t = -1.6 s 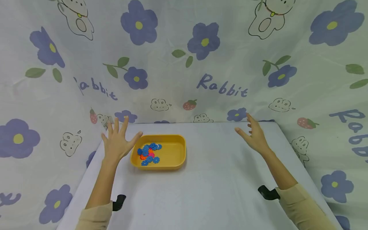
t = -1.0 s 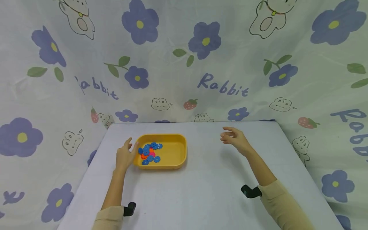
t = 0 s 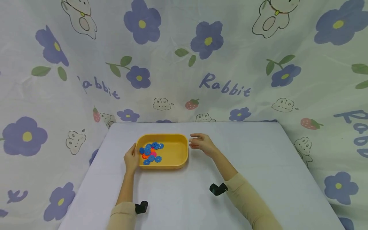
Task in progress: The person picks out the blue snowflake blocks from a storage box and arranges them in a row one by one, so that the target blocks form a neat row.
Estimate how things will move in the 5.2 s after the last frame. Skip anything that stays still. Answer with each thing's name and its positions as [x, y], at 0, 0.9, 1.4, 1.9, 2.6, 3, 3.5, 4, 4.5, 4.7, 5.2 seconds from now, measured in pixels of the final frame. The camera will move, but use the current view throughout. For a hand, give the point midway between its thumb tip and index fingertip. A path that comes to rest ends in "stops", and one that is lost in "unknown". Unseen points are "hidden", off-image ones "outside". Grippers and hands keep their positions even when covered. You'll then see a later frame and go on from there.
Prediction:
blue snowflake block: [158, 159] [158, 159] [158, 159] [155, 162] hidden hidden [155, 162] [159, 152] [173, 141] [180, 138] [196, 137]
right hand: [187, 139] [160, 148] [156, 153] [152, 156] [148, 166] [148, 166] [152, 163] [157, 151] [171, 140] [180, 137] [195, 136]

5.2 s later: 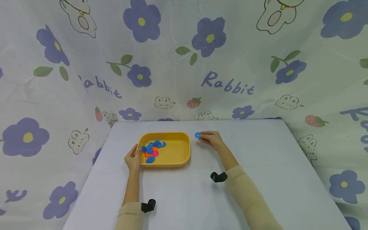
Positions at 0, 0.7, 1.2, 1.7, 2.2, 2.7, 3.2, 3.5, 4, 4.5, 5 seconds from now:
blue snowflake block: [198, 135] [198, 144] stops
right hand: [198, 135] [198, 143] [198, 143] [199, 143] [187, 133] [164, 138] [161, 142] [160, 143] [156, 147] [157, 146] [154, 147]

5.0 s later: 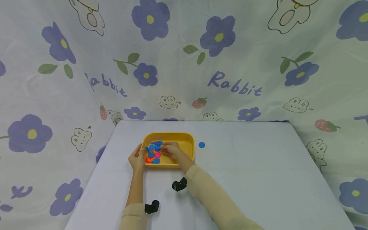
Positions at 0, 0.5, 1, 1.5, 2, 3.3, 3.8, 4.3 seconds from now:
blue snowflake block: hidden hidden [153, 147] [153, 147] [153, 146] [165, 143] [182, 140] [205, 140]
right hand: [158, 146] [158, 145] [154, 149] [153, 149] [151, 150] [164, 142] [180, 140] [205, 140]

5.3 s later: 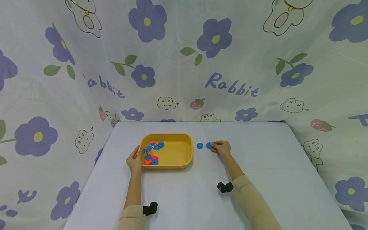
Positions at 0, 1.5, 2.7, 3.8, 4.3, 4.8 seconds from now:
right hand: [209, 145] [211, 142] [201, 143] [167, 146] [162, 150] [159, 150]

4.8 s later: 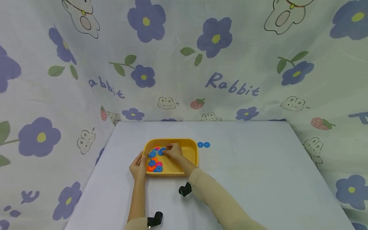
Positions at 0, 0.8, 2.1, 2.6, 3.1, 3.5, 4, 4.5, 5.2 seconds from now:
blue snowflake block: [163, 150] [162, 151] [184, 144] [210, 141] [219, 141] [219, 143] [217, 144] stops
right hand: [160, 151] [159, 151] [184, 143] [211, 141] [221, 141] [220, 143] [218, 144] [217, 144] [218, 140]

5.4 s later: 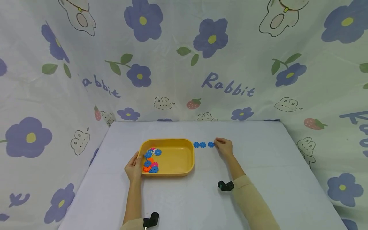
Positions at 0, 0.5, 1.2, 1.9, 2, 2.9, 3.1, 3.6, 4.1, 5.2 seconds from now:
right hand: [213, 141] [212, 142] [208, 143] [180, 146] [177, 146] [158, 154] [156, 154] [152, 156] [146, 158] [147, 164]

